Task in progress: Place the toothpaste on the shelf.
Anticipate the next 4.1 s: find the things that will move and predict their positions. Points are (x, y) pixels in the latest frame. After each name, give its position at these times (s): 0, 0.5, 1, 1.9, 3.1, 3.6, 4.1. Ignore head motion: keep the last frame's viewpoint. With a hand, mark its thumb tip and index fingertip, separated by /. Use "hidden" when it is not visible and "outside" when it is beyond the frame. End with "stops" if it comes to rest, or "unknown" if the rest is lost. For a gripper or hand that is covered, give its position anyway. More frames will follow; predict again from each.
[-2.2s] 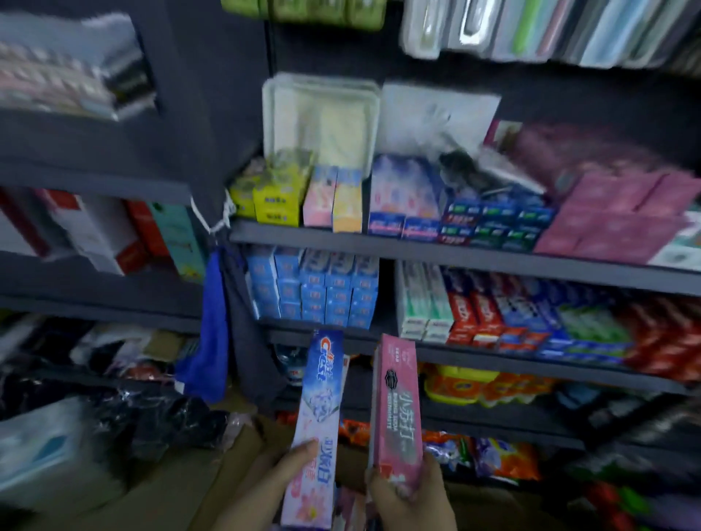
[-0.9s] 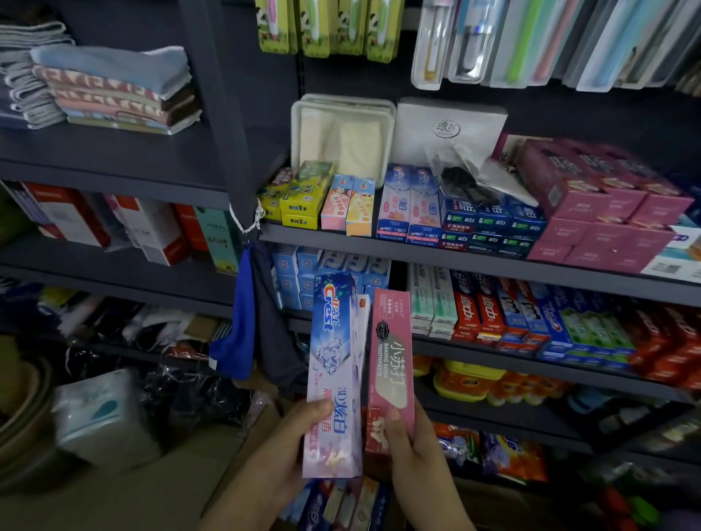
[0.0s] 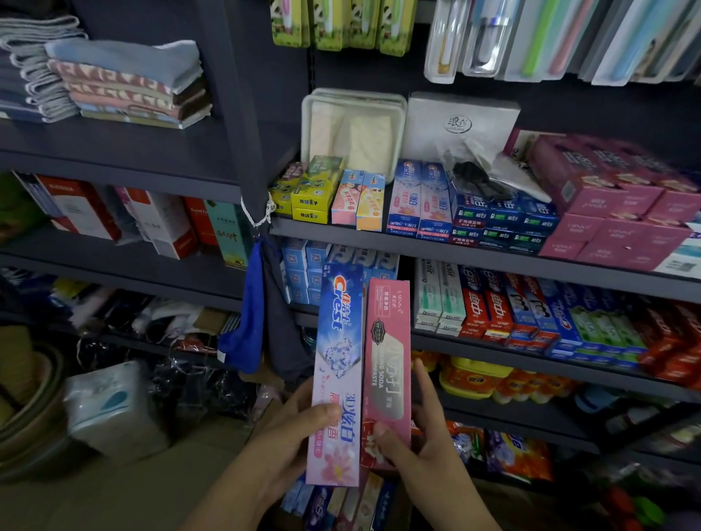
white and blue toothpaste box: (351, 369) (338, 374) (332, 392) (346, 404) hidden hidden hidden
blue and pink Crest toothpaste box: (338, 373) (365, 381) (361, 396) (378, 408) hidden hidden (379, 432)
pink toothpaste box: (388, 372) (402, 382) (400, 393) (417, 404) (551, 384) (578, 352) (448, 418)
left hand: (344, 421)/(349, 385) (376, 447)/(360, 390) (339, 396)/(353, 416) (368, 402)/(394, 425) unknown
right hand: (373, 426)/(408, 358) (354, 490)/(405, 366) (351, 518)/(401, 379) (362, 506)/(417, 384) (532, 491)/(542, 382) (574, 434)/(610, 363) (454, 484)/(464, 423)

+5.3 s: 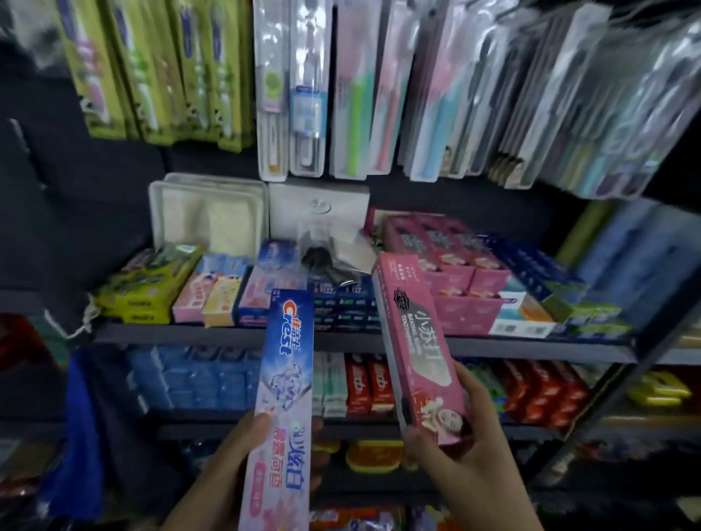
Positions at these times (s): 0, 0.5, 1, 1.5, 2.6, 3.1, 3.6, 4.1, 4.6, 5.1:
white and blue toothpaste box: hidden hidden hidden (331, 393) (386, 500) (359, 511) (341, 512) (356, 520) outside outside
blue and pink Crest toothpaste box: hidden hidden (305, 372) (370, 421) (493, 494) (476, 415) (463, 402) (488, 501) (443, 480) (438, 481)
pink toothpaste box: (422, 350) (422, 238) (421, 227) (419, 233) stops
right hand: (401, 432)/(434, 366) (417, 249)/(444, 250) (406, 240)/(451, 231) (359, 483)/(368, 453) outside/(495, 521) (482, 451)/(481, 444) (470, 434)/(469, 422) (546, 530)/(538, 530) (509, 506)/(499, 512) (500, 507)/(489, 512)

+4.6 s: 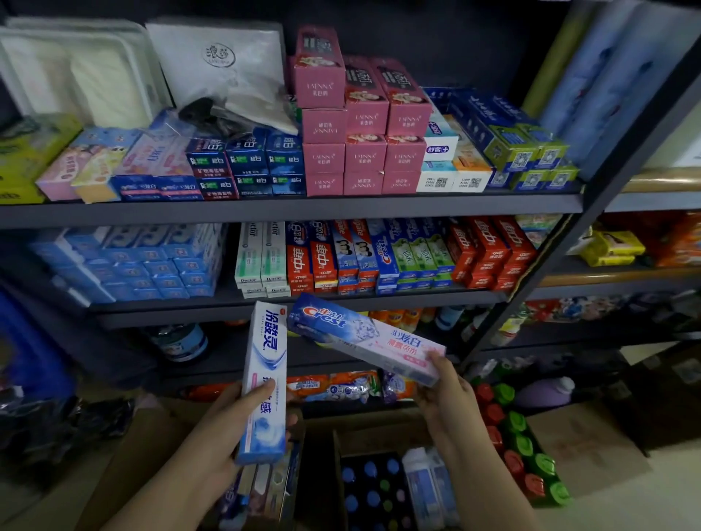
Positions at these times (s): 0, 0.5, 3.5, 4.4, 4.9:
white and blue toothpaste box: (265, 381) (244, 383) (63, 378) (5, 357) outside
blue and pink Crest toothpaste box: (367, 338) (362, 339) (167, 223) (169, 132) (178, 131)
left hand: (279, 387)/(279, 377) (259, 388)/(260, 378) (74, 378)/(86, 373) unknown
right hand: (423, 352)/(420, 360) (415, 354)/(412, 361) (143, 285)/(181, 287) (142, 147)/(163, 170) (106, 216)/(142, 217)

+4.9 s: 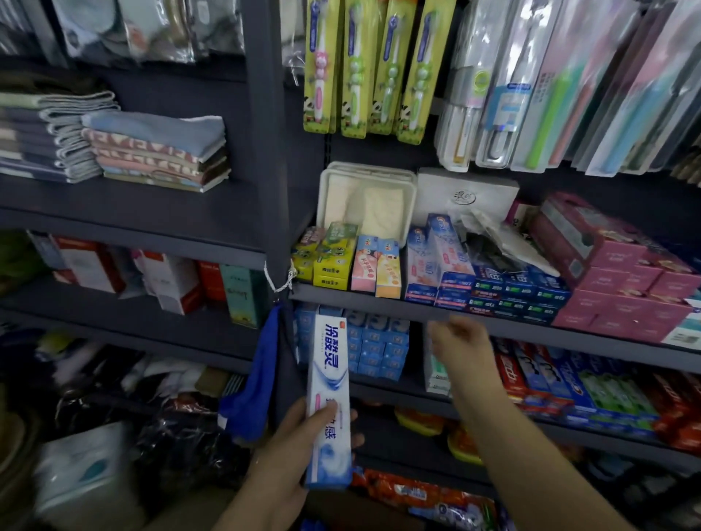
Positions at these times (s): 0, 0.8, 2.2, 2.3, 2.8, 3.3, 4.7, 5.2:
white and blue toothpaste box: (330, 400) (441, 449) (353, 317) (351, 320) hidden hidden hidden hidden
left hand: (337, 407)/(336, 396) (446, 457)/(448, 459) outside outside outside outside outside outside
right hand: (430, 322)/(438, 323) (445, 498)/(439, 495) (364, 318)/(366, 314) (366, 332)/(366, 328) outside outside outside outside

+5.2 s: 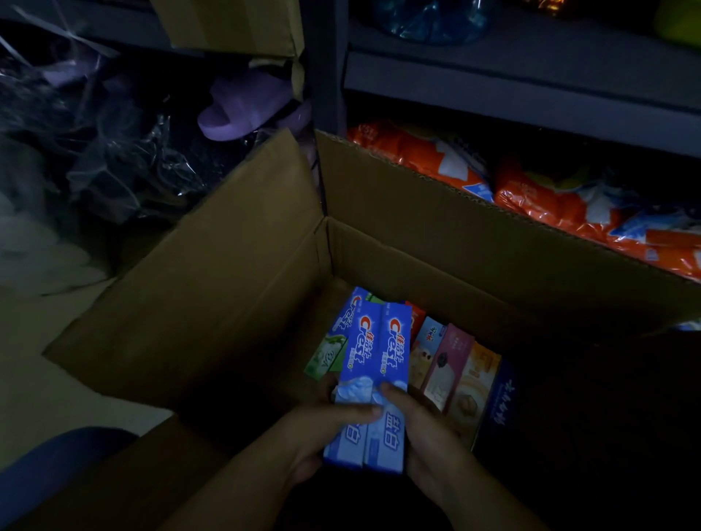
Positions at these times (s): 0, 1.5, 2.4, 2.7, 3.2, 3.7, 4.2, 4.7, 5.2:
blue Crest toothpaste box: (356, 383) (325, 393) (330, 392) (336, 384) (337, 382) (332, 363) (324, 354) (331, 347) (319, 348)
blue Crest toothpaste box: (390, 386) (352, 398) (357, 398) (361, 391) (360, 388) (359, 364) (356, 353) (366, 396) (356, 409)
small yellow and blue children's toothpaste box: (424, 353) (424, 353) (424, 353) (414, 365) (403, 393) (382, 360) (385, 327) (363, 328) (347, 338)
left hand: (383, 421)/(374, 386) (350, 421)/(330, 385) (354, 418)/(343, 388) (354, 417)/(347, 386) (355, 412)/(340, 381) (355, 400)/(339, 358) (357, 392)/(340, 348) (341, 362)/(337, 341) (347, 376)/(337, 340)
right hand: (375, 382)/(366, 378) (421, 416)/(417, 415) (416, 370)/(439, 341) (411, 361)/(437, 325) (405, 371)/(417, 347) (388, 304)/(383, 304) (377, 287)/(386, 271) (349, 309)/(346, 301) (335, 320)/(351, 294)

